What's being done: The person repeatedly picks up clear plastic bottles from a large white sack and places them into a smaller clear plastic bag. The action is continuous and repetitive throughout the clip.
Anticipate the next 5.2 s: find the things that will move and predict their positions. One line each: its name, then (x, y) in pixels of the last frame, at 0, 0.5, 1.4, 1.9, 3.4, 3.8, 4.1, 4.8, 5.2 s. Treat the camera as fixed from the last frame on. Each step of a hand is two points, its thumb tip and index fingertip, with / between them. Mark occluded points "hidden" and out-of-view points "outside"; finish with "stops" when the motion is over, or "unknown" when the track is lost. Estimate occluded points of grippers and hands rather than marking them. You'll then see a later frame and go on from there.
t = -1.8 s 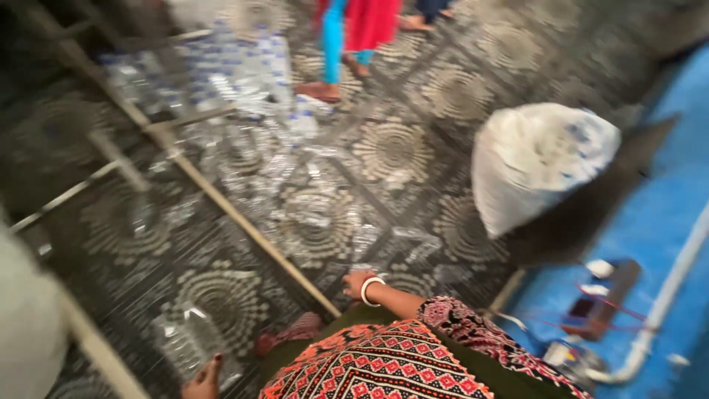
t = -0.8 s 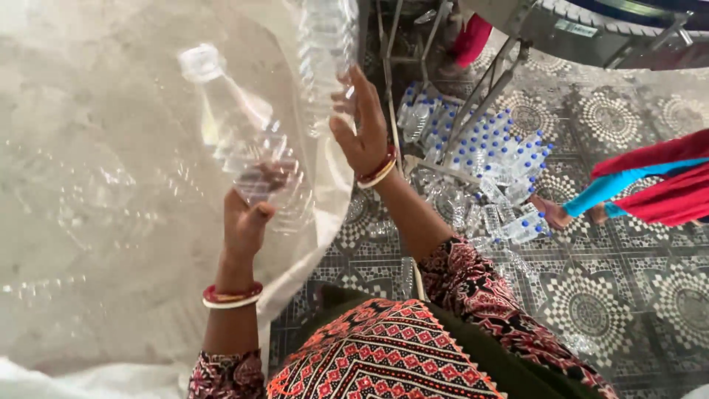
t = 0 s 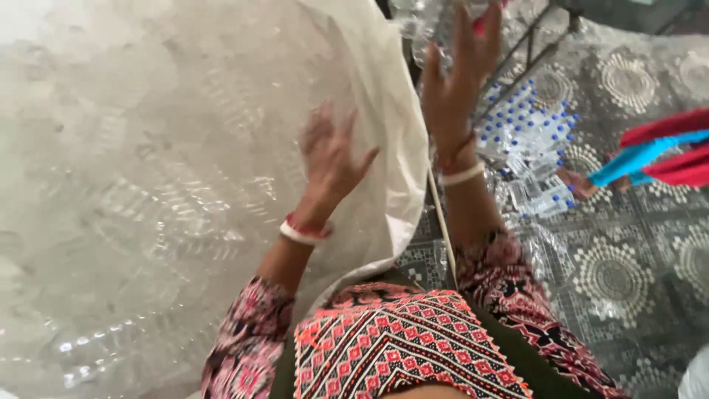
bunch of clear plastic bottles: hidden hidden (298, 195) (410, 124) (416, 10) hidden hidden hidden hidden
bunch of clear plastic bottles: hidden hidden hidden hidden hidden hidden (227, 133) (297, 174) (407, 118)
left hand: (371, 151)/(344, 110) (268, 252)/(250, 201) (269, 236)/(264, 222) (383, 251)/(380, 185) (263, 235)/(247, 198) (210, 183)/(225, 164) (236, 152)/(212, 130) (255, 176)/(271, 175) (297, 158)/(336, 92)
right hand: (428, 55)/(449, 22) (341, 147)/(341, 119) (375, 216)/(349, 184) (410, 130)/(402, 114) (372, 62)/(405, 26) (265, 117)/(237, 121) (274, 103)/(257, 71) (328, 174)/(318, 176) (491, 128)/(469, 82)

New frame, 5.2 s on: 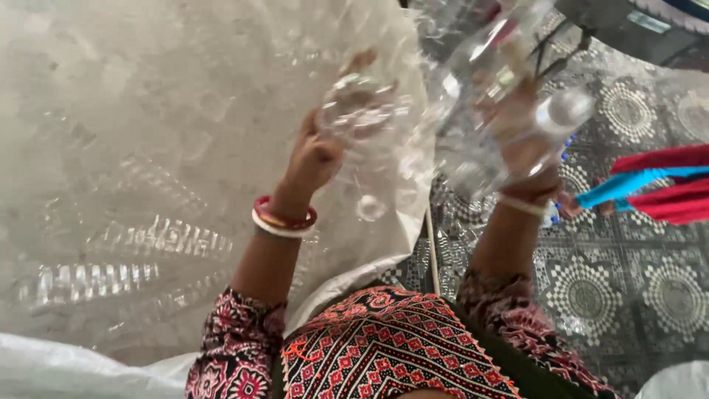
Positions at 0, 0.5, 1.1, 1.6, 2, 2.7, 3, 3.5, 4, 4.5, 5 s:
bunch of clear plastic bottles: (427, 116) (487, 67) (500, 57) (480, 107) (481, 99) hidden hidden hidden hidden hidden hidden
bunch of clear plastic bottles: hidden hidden hidden hidden hidden hidden hidden hidden hidden (266, 105) (527, 106)
left hand: (323, 139)/(364, 81) (449, 141)/(456, 94) (447, 117)/(434, 74) (482, 133)/(482, 108) (462, 160)/(515, 155) (251, 210)/(224, 170) (213, 191)/(213, 169) (174, 162)/(151, 137) (281, 136)/(250, 117) (255, 138)/(231, 120) (440, 217)/(460, 155)
right hand: (503, 136)/(486, 90) (546, 96)/(566, 26) (527, 64)/(560, 22) (541, 54)/(545, 33) (519, 141)/(486, 97) (451, 40)/(511, 5) (286, 109)/(278, 92) (358, 142)/(375, 108) (341, 91)/(330, 84) (331, 91)/(314, 63) (568, 112)/(559, 68)

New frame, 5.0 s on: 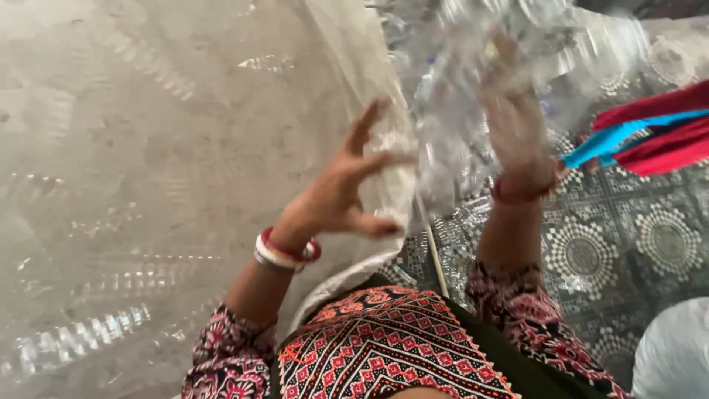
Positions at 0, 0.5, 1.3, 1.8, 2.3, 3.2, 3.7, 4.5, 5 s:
bunch of clear plastic bottles: (476, 100) (454, 93) (436, 52) hidden hidden hidden hidden hidden hidden
bunch of clear plastic bottles: hidden hidden hidden hidden (166, 173) (215, 157) (218, 128) (197, 170) (458, 76)
left hand: (401, 229)/(413, 161) (417, 207)/(425, 144) (372, 120)/(326, 61) (189, 243)/(137, 238) (185, 225)/(148, 211) (217, 175)/(210, 183) (239, 161)/(209, 129) (228, 199)/(197, 168) (401, 171)/(405, 114)
right hand: (522, 97)/(509, 51) (468, 54)/(459, 10) (414, 75)/(480, 23) (291, 152)/(289, 127) (253, 164)/(285, 130) (294, 145)/(268, 144) (319, 126)/(292, 101) (285, 126)/(276, 96) (483, 54)/outside

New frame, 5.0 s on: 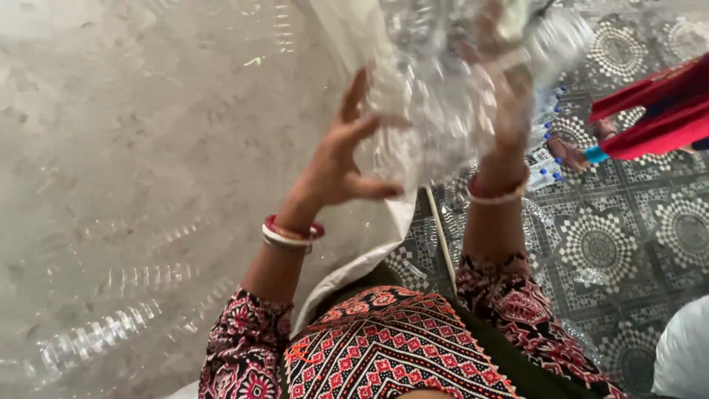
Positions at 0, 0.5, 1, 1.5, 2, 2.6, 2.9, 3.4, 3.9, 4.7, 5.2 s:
bunch of clear plastic bottles: (454, 94) (471, 119) (420, 39) (439, 74) hidden hidden hidden hidden hidden hidden hidden
bunch of clear plastic bottles: hidden hidden hidden hidden hidden (203, 186) (229, 185) (263, 185) (272, 122) (336, 83) (414, 60)
left hand: (401, 191)/(402, 133) (433, 235)/(438, 163) (413, 110)/(406, 54) (352, 158)/(365, 108) (223, 255)/(188, 248) (235, 227)/(181, 204) (236, 156)/(224, 159) (241, 173)/(238, 172) (280, 199)/(243, 144) (361, 175)/(320, 119) (425, 129)/(402, 63)
right hand: (479, 71)/(501, 2) (474, 75)/(458, 58) (461, 35)/(440, 22) (423, 124)/(467, 42) (285, 112)/(285, 96) (312, 274)/(296, 240) (340, 241)/(320, 203) (290, 162)/(281, 166) (339, 123)/(329, 89) (431, 68)/(430, 14) (451, 52)/(462, 16)

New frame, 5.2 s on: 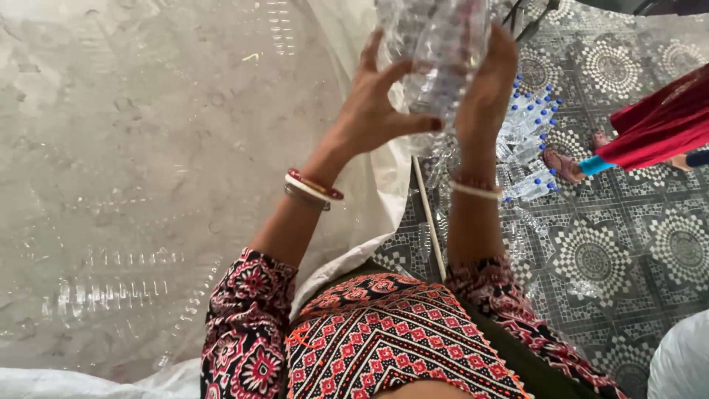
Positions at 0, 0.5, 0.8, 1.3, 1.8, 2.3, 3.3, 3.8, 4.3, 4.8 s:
bunch of clear plastic bottles: (432, 61) (412, 32) hidden hidden hidden hidden hidden hidden hidden hidden
clear plastic bottle: hidden hidden hidden hidden (304, 131) (432, 36) hidden hidden hidden hidden
bunch of clear plastic bottles: hidden hidden hidden hidden hidden (230, 143) (403, 32) hidden hidden hidden
left hand: (439, 129)/(419, 63) (304, 107)/(274, 79) (299, 171)/(283, 136) (272, 150)/(240, 122) (231, 163)/(190, 156) (246, 213)/(234, 170) (389, 64)/(355, 11) (254, 248)/(222, 213) (216, 247)/(200, 218) (246, 203)/(223, 211)
right hand: (469, 55)/(482, 21) (388, 23)/outside (322, 82)/(323, 67) (332, 173)/(346, 142) (330, 179)/(326, 129) (396, 75)/(454, 34) (386, 59)/(447, 13) (312, 201)/(301, 176) (305, 202)/(298, 168) (280, 178)/(287, 166)

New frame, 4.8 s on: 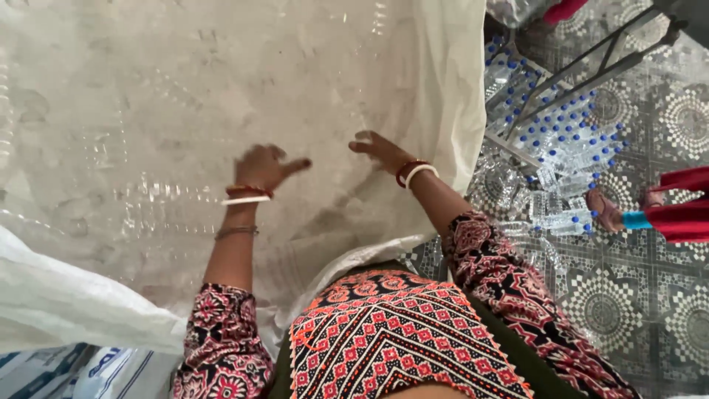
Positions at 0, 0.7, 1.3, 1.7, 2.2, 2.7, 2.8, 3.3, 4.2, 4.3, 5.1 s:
bunch of clear plastic bottles: (316, 150) (338, 152) (462, 155) (489, 140) (456, 146) (551, 64) (533, 45) hidden hidden hidden hidden
clear plastic bottle: hidden (356, 124) (574, 53) hidden hidden hidden hidden hidden hidden hidden hidden
clear plastic bottle: hidden hidden hidden hidden hidden hidden hidden hidden (394, 100) (386, 122) (364, 137)
left hand: (310, 165)/(284, 166) (315, 165)/(323, 175) (442, 240)/(454, 166) (459, 246)/(469, 184) (453, 187)/(451, 98) unknown
right hand: (350, 148)/(355, 138) (352, 148)/(348, 136) (518, 83)/(604, 59) (568, 92)/(595, 57) (503, 72)/(617, 31) (508, 86)/(598, 41) (497, 76)/(579, 42) (320, 115)/(322, 94) (382, 107)/(382, 111) (391, 107)/(380, 116) (376, 124)/(364, 124)

